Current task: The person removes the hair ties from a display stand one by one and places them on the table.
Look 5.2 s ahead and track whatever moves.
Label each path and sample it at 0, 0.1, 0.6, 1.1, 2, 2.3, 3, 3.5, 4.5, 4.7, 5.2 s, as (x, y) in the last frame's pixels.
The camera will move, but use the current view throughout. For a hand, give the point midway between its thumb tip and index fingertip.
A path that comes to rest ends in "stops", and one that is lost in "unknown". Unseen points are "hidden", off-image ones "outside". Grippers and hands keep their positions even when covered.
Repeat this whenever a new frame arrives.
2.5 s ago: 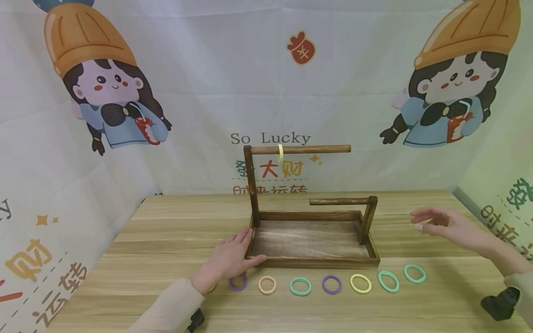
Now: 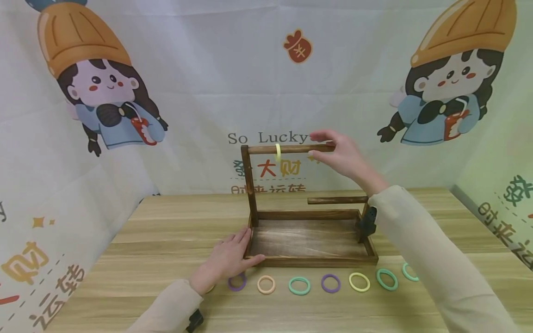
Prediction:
yellow hair tie: (278, 154) (278, 154) (278, 154) (278, 154) (280, 152) (287, 151) (289, 152) (296, 150) (322, 150) (326, 149) (333, 149)
right hand: (300, 146) (295, 146) (282, 145) (272, 150) (270, 153) (277, 153) (277, 152) (284, 153) (307, 152) (310, 151) (317, 150)

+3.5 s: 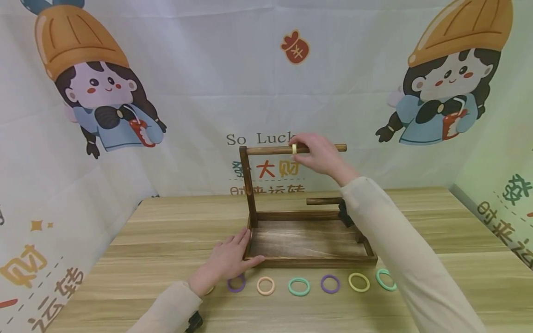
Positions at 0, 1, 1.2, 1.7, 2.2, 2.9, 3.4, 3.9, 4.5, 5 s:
yellow hair tie: (294, 151) (320, 150) (324, 149) (331, 149) (340, 149) (352, 149) (365, 155) (374, 167) (386, 187) (399, 203)
right hand: (282, 153) (305, 152) (309, 151) (316, 151) (324, 149) (337, 151) (350, 155) (360, 166) (371, 183) (384, 199)

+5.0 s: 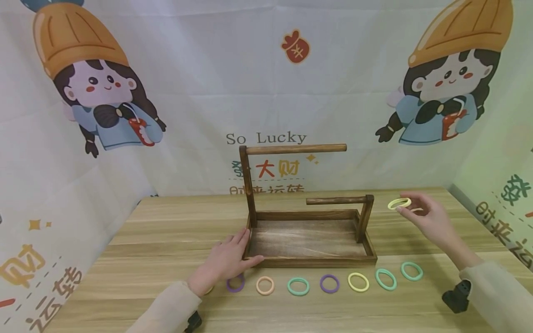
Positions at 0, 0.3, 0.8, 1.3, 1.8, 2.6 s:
yellow hair tie: (399, 203) (407, 214) (425, 230) (433, 247) (435, 261) (437, 266)
right hand: (384, 199) (391, 208) (407, 224) (414, 238) (415, 250) (417, 255)

